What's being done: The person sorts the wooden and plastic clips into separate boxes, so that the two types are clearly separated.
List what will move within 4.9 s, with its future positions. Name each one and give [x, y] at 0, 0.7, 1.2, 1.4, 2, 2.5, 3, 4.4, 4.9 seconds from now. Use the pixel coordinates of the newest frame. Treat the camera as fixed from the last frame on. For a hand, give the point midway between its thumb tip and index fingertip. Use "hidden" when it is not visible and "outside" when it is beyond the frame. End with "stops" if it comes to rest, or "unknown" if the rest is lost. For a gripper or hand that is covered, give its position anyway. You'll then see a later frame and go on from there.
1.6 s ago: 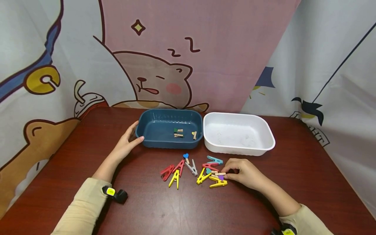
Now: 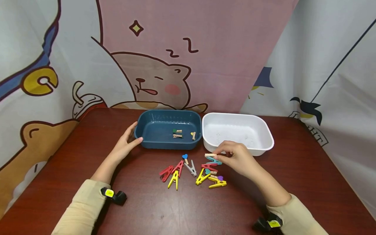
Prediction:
wooden clip with yellow heart: [210, 155] [196, 138] [183, 130] [178, 129] [171, 127] [168, 128] [177, 136] stops
right hand: [217, 158] [202, 140] [190, 132] [185, 130] [177, 128] [174, 128] [173, 130] [181, 128] [188, 136]

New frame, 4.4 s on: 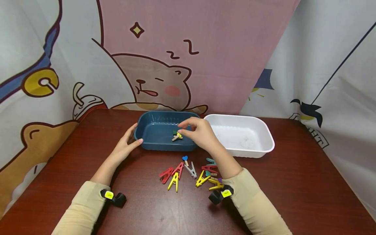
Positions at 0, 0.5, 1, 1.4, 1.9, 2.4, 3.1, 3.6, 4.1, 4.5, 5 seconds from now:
right hand: [182, 129] [189, 138] [196, 148] [203, 156] [208, 164] [215, 172] [222, 182] [222, 182] [223, 181] [223, 179] [224, 173]

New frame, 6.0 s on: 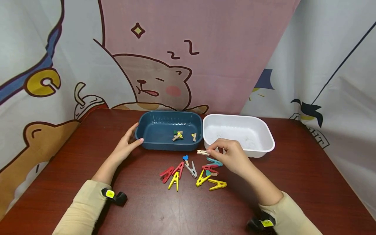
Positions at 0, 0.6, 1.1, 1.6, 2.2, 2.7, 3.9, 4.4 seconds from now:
wooden clip with purple heart: [203, 153] [187, 139] [177, 131] [171, 127] [168, 126] [167, 129] [169, 135] [169, 135]
right hand: [211, 153] [195, 138] [184, 130] [177, 126] [174, 124] [172, 126] [178, 129] [181, 141]

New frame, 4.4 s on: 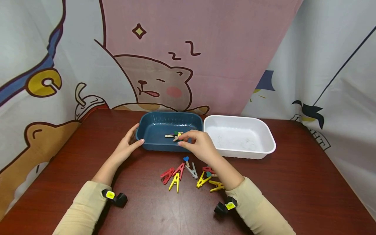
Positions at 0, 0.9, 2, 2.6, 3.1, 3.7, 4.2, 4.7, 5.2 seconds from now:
wooden clip with blue heart: [187, 161] [187, 161] [187, 161] [186, 162] [188, 163] [189, 164] [187, 158] [183, 145] [185, 130]
right hand: [182, 142] [189, 156] [189, 161] [189, 162] [191, 163] [193, 162] [194, 157] [191, 146] [192, 131]

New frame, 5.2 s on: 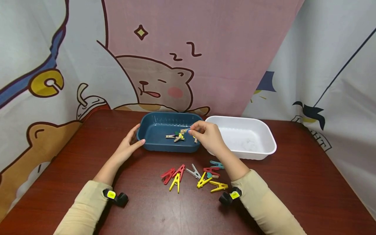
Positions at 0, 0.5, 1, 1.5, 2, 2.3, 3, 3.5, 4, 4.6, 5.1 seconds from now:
wooden clip with blue heart: [186, 131] [190, 122] [190, 120] [190, 120] [191, 136] stops
right hand: [193, 131] [197, 122] [197, 119] [197, 119] [197, 120] [198, 119] [199, 128] [203, 144] [209, 158] [216, 171] [220, 177]

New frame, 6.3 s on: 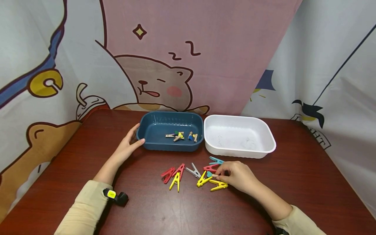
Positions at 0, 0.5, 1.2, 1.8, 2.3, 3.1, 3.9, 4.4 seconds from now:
wooden clip with teal heart: [212, 175] [212, 175] [213, 170] [210, 160] [206, 143] [195, 125] [192, 119] [191, 119]
right hand: [220, 178] [220, 177] [222, 173] [220, 163] [215, 146] [203, 128] [199, 121] [198, 121]

